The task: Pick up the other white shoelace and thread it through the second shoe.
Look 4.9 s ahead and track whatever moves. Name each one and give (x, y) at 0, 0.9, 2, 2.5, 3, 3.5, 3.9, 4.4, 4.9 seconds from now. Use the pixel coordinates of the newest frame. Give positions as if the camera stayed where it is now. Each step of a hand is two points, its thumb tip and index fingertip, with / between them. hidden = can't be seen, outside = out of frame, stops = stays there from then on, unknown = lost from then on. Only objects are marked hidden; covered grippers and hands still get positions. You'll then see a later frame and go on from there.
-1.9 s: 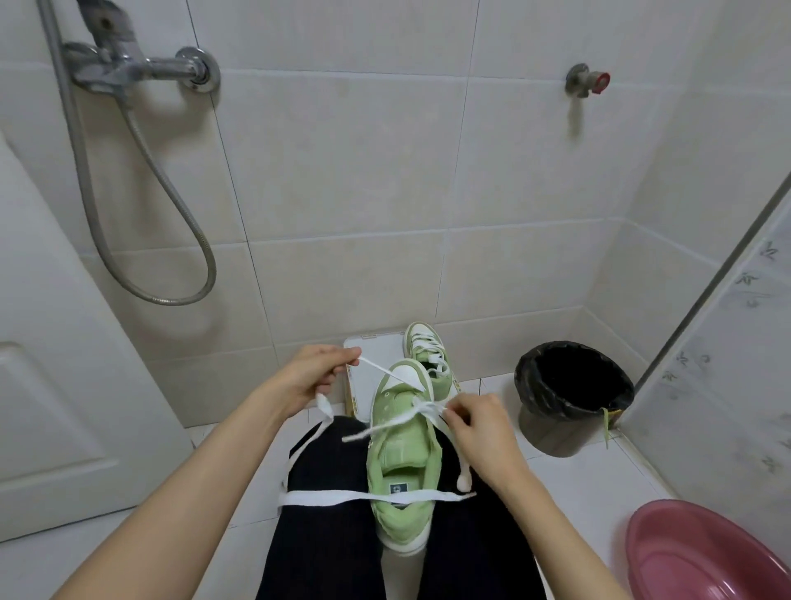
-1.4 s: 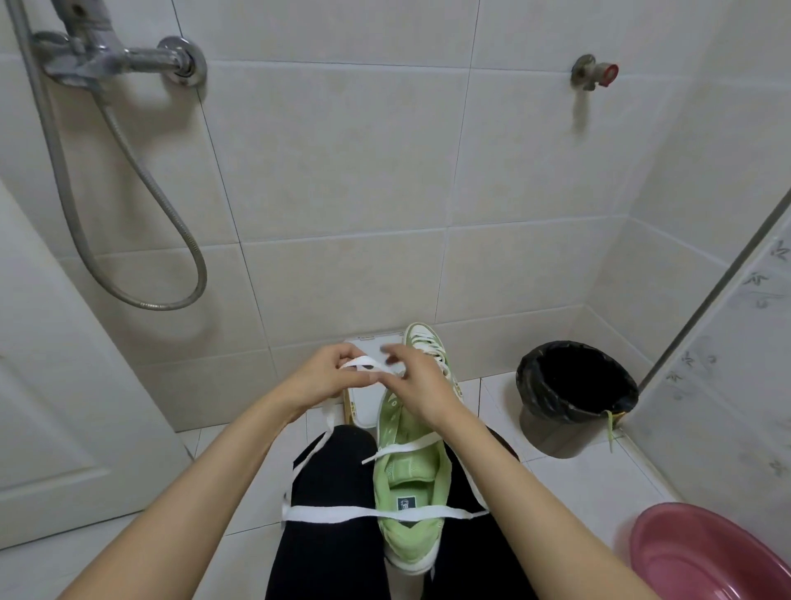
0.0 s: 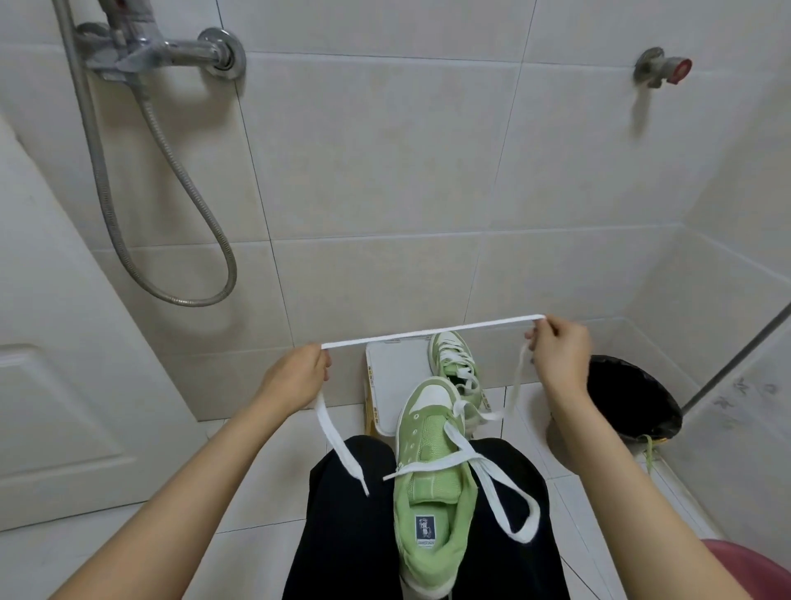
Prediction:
white flat shoelace: (463, 328) (448, 342) (476, 316) (435, 384) (428, 390) stops
left hand: (316, 352)/(325, 369) (336, 374)/(340, 395) (388, 397)/(384, 411) (405, 404)/(398, 401) (413, 409)/(406, 406) (413, 409)/(407, 402) (412, 417)/(401, 412) (411, 418)/(405, 410) (407, 408)/(402, 415)
right hand: (546, 325)/(528, 339) (480, 330)/(467, 334) (490, 296)/(481, 317) (439, 411)/(437, 411) (419, 422)/(424, 423) (419, 421)/(421, 424) (419, 420)/(419, 418) stops

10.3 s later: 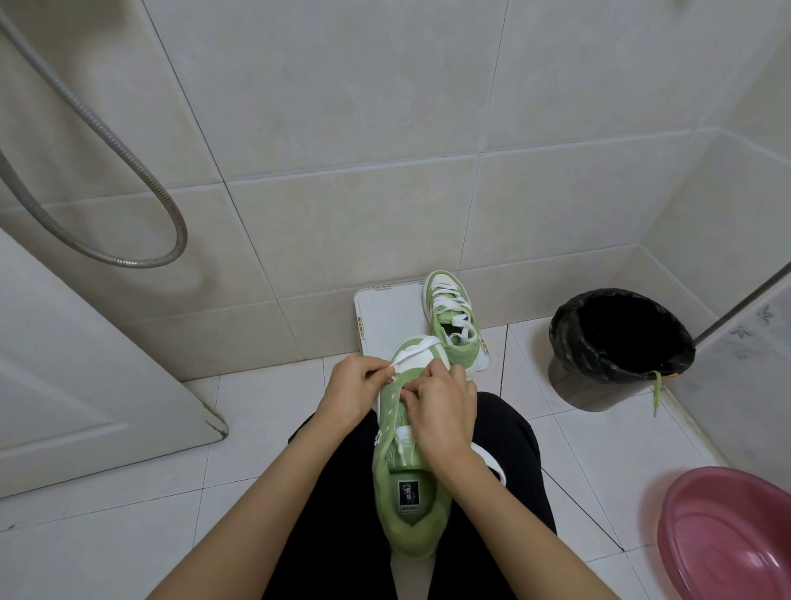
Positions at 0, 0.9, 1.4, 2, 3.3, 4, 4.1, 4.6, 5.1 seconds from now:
white flat shoelace: (417, 349) (419, 351) (419, 350) (427, 386) (430, 398) stops
green and white sneaker, unlaced: (412, 448) (412, 448) (414, 448) (419, 497) (425, 512) stops
left hand: (391, 368)/(392, 382) (396, 374)/(395, 377) (407, 410)/(398, 365) (390, 440)/(403, 407) (397, 428)/(400, 425) (397, 430)/(401, 435) stops
right hand: (403, 379)/(401, 387) (405, 382)/(403, 386) (407, 390)/(406, 376) (438, 437)/(409, 413) (444, 465)/(413, 430) stops

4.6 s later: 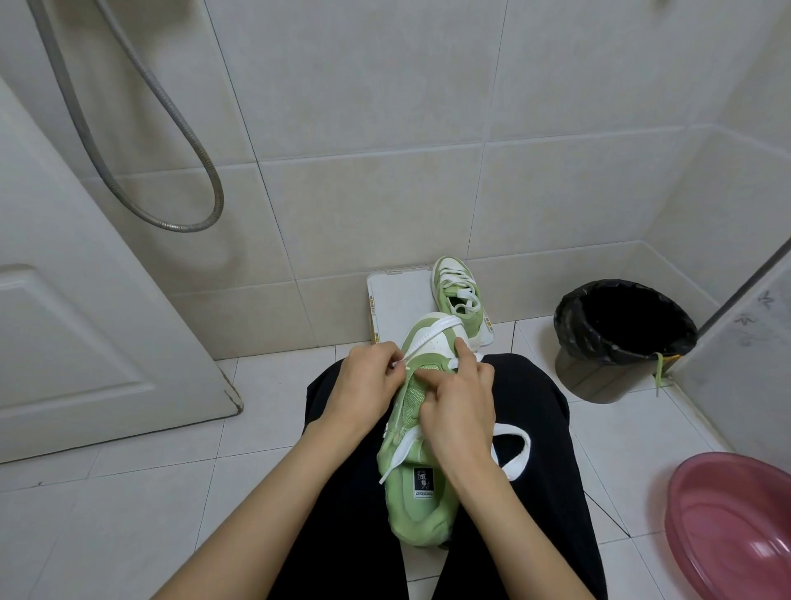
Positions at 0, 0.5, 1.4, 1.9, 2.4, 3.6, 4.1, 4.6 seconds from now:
white flat shoelace: (431, 332) (430, 332) (430, 331) (431, 332) (428, 332) (434, 329) (438, 319) (445, 308)
green and white sneaker, unlaced: (423, 432) (421, 431) (421, 430) (423, 432) (421, 431) (423, 423) (425, 414) (435, 404)
left hand: (399, 358)/(402, 364) (398, 361)/(402, 362) (392, 359)/(395, 354) (402, 362)/(406, 361) (410, 380)/(400, 342) (406, 368)/(404, 362) (412, 354)/(394, 374) (417, 337)/(410, 354)
right hand: (440, 388)/(412, 365) (439, 389)/(412, 363) (432, 380)/(411, 364) (430, 382)/(410, 373) (430, 383)/(406, 366) (417, 392)/(420, 376) (422, 367)/(433, 371) (426, 345)/(432, 346)

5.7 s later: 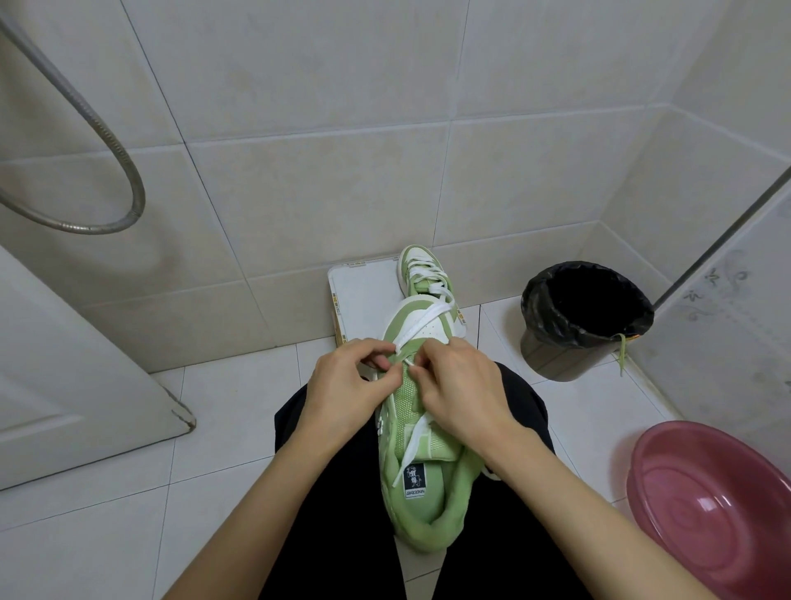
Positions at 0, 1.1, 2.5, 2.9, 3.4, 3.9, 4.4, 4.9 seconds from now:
white flat shoelace: (421, 324) (454, 401) (456, 421) (476, 443) (422, 372) (441, 446) (438, 385) (464, 364)
green and white sneaker, unlaced: (424, 426) (429, 429) (418, 433) (416, 441) (416, 444) (418, 444) (423, 443) (450, 466)
left hand: (398, 365)/(401, 350) (402, 368)/(404, 362) (400, 355)/(391, 336) (392, 359)/(381, 339) (392, 379)/(392, 353) (389, 373)/(393, 355) (418, 340)/(409, 338) (444, 297)/(451, 281)
right hand: (410, 357)/(419, 358) (481, 430)/(511, 458) (471, 446)/(519, 482) (521, 483)/(545, 517) (400, 366)/(416, 375) (451, 474)/(496, 519) (444, 357)/(432, 329) (510, 233)/(536, 270)

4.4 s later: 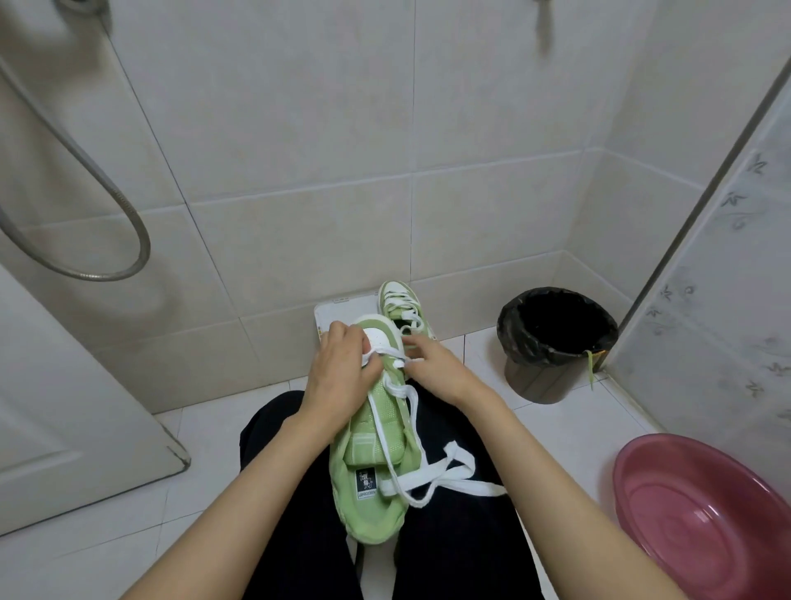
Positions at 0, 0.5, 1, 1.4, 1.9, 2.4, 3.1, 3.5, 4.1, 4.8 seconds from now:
white flat shoelace: (395, 390) (405, 362) (401, 358) (415, 441) (432, 387) (402, 247) (353, 244) (349, 228) (344, 247) (364, 274)
green and white sneaker, unlaced: (371, 429) (375, 430) (375, 430) (374, 416) (373, 402) stops
left hand: (374, 349)/(366, 347) (386, 307)/(389, 294) (349, 258)/(346, 267) (362, 352)/(353, 332) (438, 430)/(436, 371) (404, 269)/(412, 259) (343, 230)/(355, 238) (318, 221)/(338, 232) (328, 225)/(346, 224) (343, 243)/(357, 216)
right hand: (401, 366)/(392, 343) (420, 250)/(443, 277) (439, 266)/(426, 259) (415, 465)/(423, 434) (438, 393)/(432, 381) (414, 231)/(413, 205) (357, 249)/(350, 258) (378, 230)/(380, 209) (373, 259)/(359, 213) (341, 236)/(346, 256)

